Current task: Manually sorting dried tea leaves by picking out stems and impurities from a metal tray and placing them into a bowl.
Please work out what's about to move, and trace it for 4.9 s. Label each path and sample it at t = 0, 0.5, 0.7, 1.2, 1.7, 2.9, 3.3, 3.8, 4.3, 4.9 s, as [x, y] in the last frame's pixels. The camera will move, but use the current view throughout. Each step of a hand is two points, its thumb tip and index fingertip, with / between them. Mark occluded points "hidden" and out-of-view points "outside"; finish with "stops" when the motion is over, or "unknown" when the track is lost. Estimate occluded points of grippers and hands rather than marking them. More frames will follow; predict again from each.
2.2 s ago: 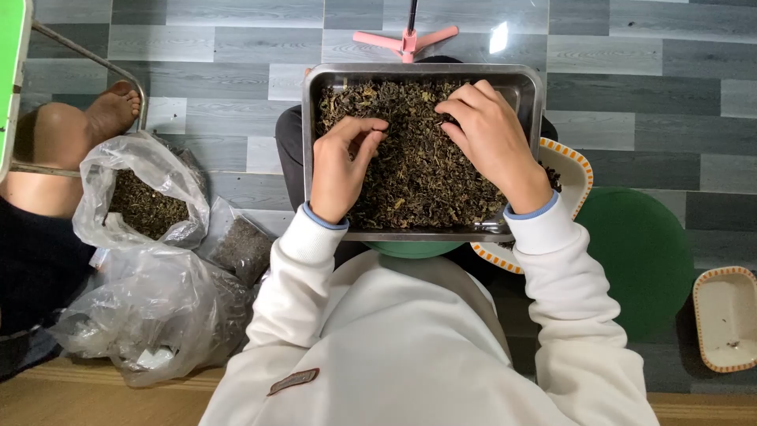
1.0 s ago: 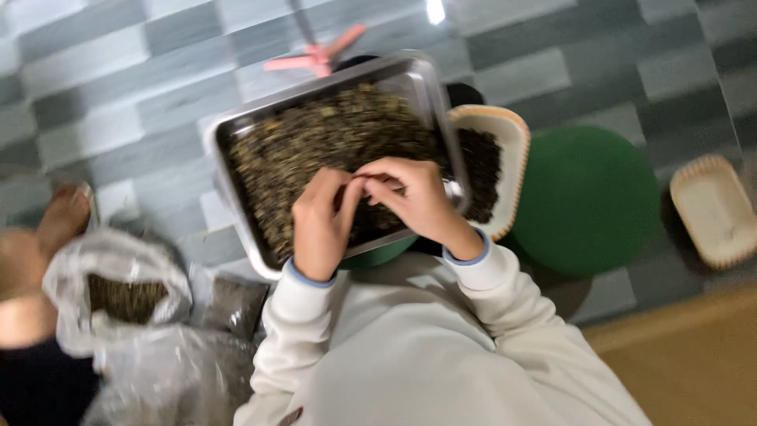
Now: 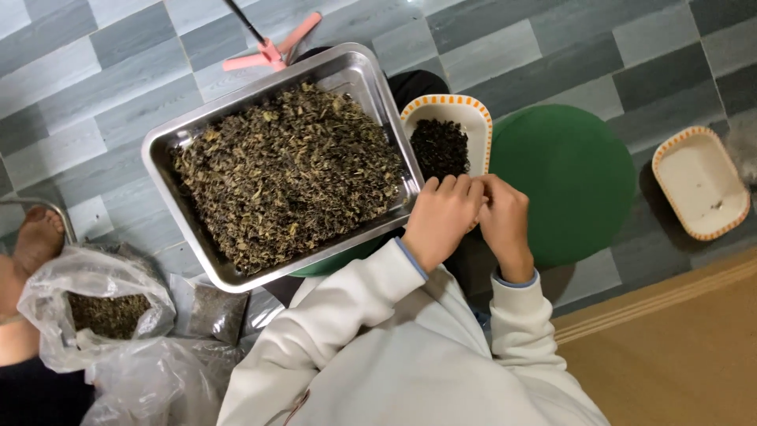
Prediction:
metal tray of dried tea leaves: [282, 168] [282, 176] [287, 176] [271, 187] [254, 194] stops
left hand: [476, 193]/[469, 193] [207, 212]/[171, 205] [194, 226]/[178, 221] [187, 249]/[183, 239] [209, 236]/[202, 226] [285, 199]/[276, 194] [302, 199]/[309, 192] [311, 207]/[300, 205] [329, 219]/[316, 214] [316, 206]/[308, 204]
right hand: [481, 187]/[474, 186] [419, 173]/[413, 157] [408, 169]/[405, 154] [381, 182]/[383, 167] [315, 165]/[302, 160] [302, 172]/[288, 165] [353, 177]/[345, 170] [377, 183]/[370, 183] [327, 217]/[322, 216] [386, 181]/[384, 173]

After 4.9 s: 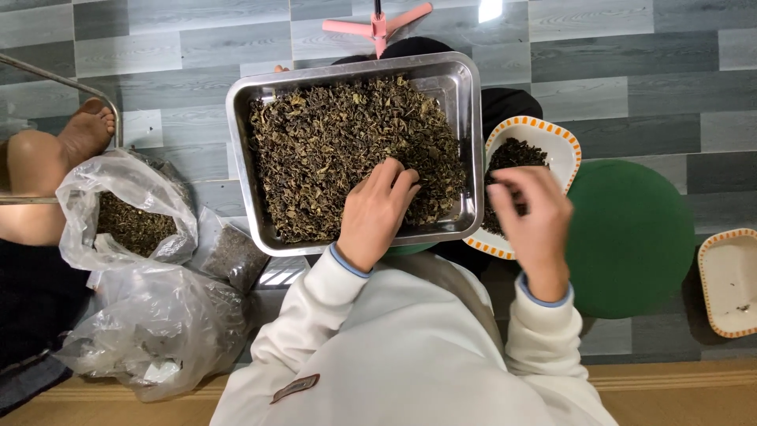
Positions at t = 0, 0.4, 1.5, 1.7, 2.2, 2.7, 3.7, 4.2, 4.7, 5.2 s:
left hand: [417, 184]/[413, 180] [423, 197]/[421, 193] [406, 182]/[411, 179] [393, 184]/[398, 182] [359, 205]/[361, 203] [351, 205]/[356, 203] [342, 146]/[353, 135] [337, 141]/[341, 139] [381, 215]/[380, 218] [291, 156]/[291, 137]
right hand: [496, 183]/[497, 174] [431, 194]/[430, 190] [424, 184]/[426, 180] [409, 180]/[407, 181] [367, 201]/[365, 199] [368, 197]/[363, 198] [543, 189]/[544, 189] [506, 189]/[506, 189] [387, 209]/[390, 209] [519, 184]/[518, 187]

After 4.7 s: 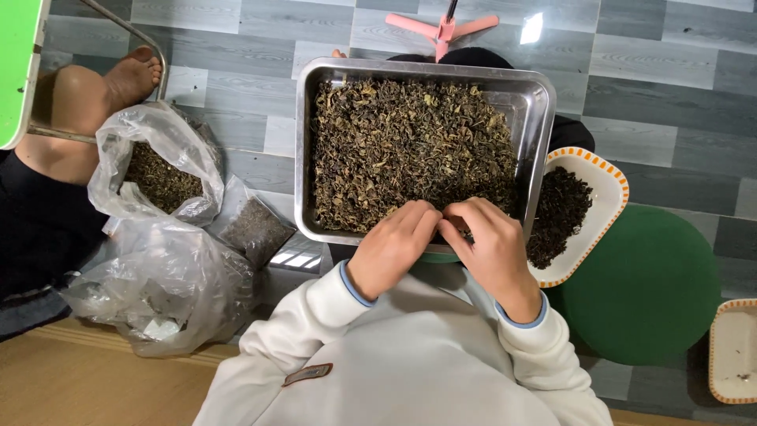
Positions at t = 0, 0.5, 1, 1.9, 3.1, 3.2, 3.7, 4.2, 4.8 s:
metal tray of dried tea leaves: [422, 155] [422, 155] [422, 155] [422, 155] [422, 155] [422, 155] [415, 153] [412, 154] [389, 159]
left hand: [433, 220]/[431, 223] [351, 143]/[359, 125] [348, 104]/[341, 94] [433, 207]/[421, 193] [299, 100]/[291, 73] [263, 120]/[284, 112] [274, 166]/[287, 160] [263, 181]/[299, 150] [298, 201]/[293, 175]
right hand: [441, 215]/[444, 215] [575, 215]/[573, 218] [554, 225]/[556, 220] [433, 208]/[436, 189] [598, 236]/[629, 225] [601, 235]/[634, 228] [569, 199]/[550, 163] [590, 244]/[607, 240] [602, 244]/[606, 245]

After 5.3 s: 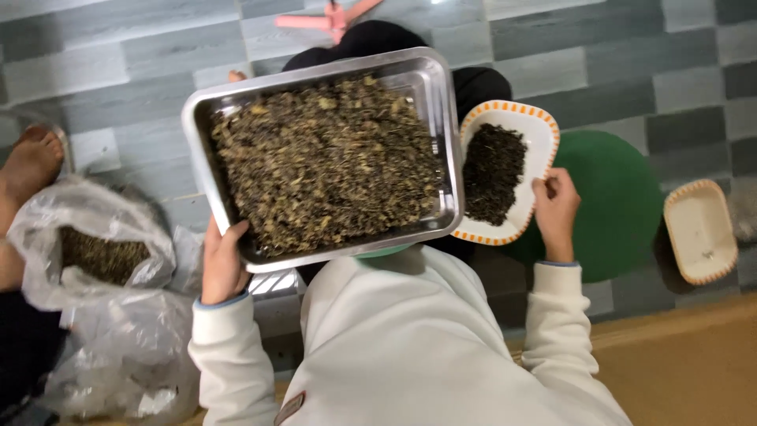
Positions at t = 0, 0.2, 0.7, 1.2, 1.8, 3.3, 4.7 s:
white orange-rimmed bowl of dark tea pieces: [502, 173] [504, 170] [481, 174] stops
left hand: [243, 228]/[235, 206] [247, 223]/[236, 202] [233, 225]/[238, 220] [231, 231]/[215, 206] [305, 209]/[286, 205] [339, 221]/[336, 216] [341, 205]/[339, 199]
right hand: [540, 181]/[542, 178] [539, 182]/[541, 179] [384, 182]/[382, 175] [304, 169]/[297, 165] [370, 182]/[366, 174] [345, 213]/[340, 205] [478, 193]/[483, 190]

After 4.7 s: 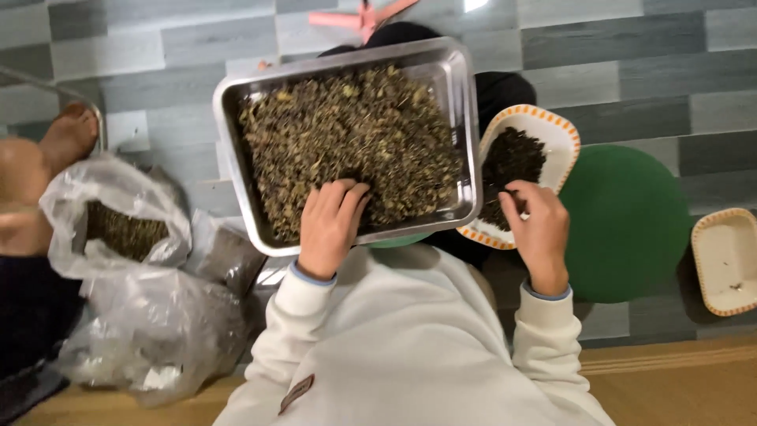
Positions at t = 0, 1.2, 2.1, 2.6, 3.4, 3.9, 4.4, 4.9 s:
metal tray of dried tea leaves: [350, 147] [334, 144] stops
left hand: [366, 191]/[364, 185] [338, 188]/[333, 187] [345, 192]/[341, 188] [352, 196]/[349, 193] [300, 190]/[292, 179] [243, 123]/[240, 115] [269, 119]/[257, 108] [259, 117]/[251, 112]
right hand: [503, 193]/[509, 189] [457, 173]/[459, 174] [357, 194]/[354, 187] [360, 190]/[359, 191] [506, 183]/[503, 189] [495, 186]/[494, 186] [487, 185]/[489, 186] [484, 185]/[486, 183]

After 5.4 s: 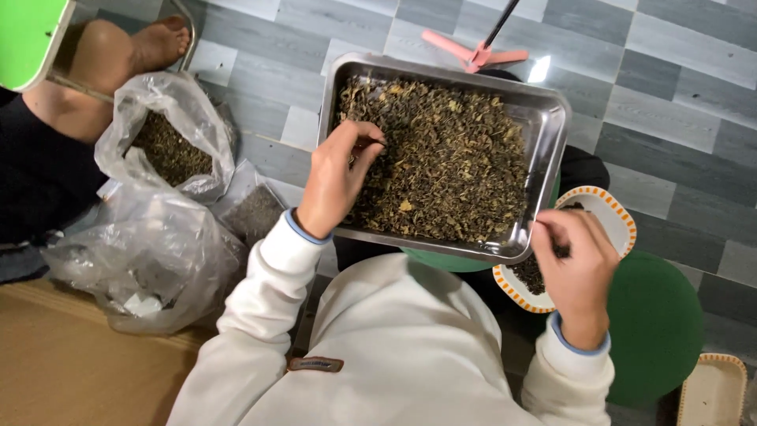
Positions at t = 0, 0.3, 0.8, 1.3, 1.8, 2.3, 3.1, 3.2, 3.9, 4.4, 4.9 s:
left hand: [380, 145]/[379, 138] [390, 174]/[392, 165] [385, 185]/[389, 169] [393, 185]/[398, 174] [450, 199]/[455, 192] [467, 218]/[470, 217] [432, 223]/[431, 222] [431, 220]/[431, 220] [421, 219]/[420, 220] [332, 163]/[330, 154] [338, 162]/[334, 159]
right hand: [539, 220]/[538, 221] [421, 186]/[419, 173] [403, 180]/[399, 177] [439, 186]/[435, 184] [460, 195]/[458, 193] [522, 227]/[523, 226] [492, 150]/[490, 147] [484, 143]/[481, 137] [476, 139]/[477, 136] [440, 187]/[437, 192] [439, 190]/[431, 185]

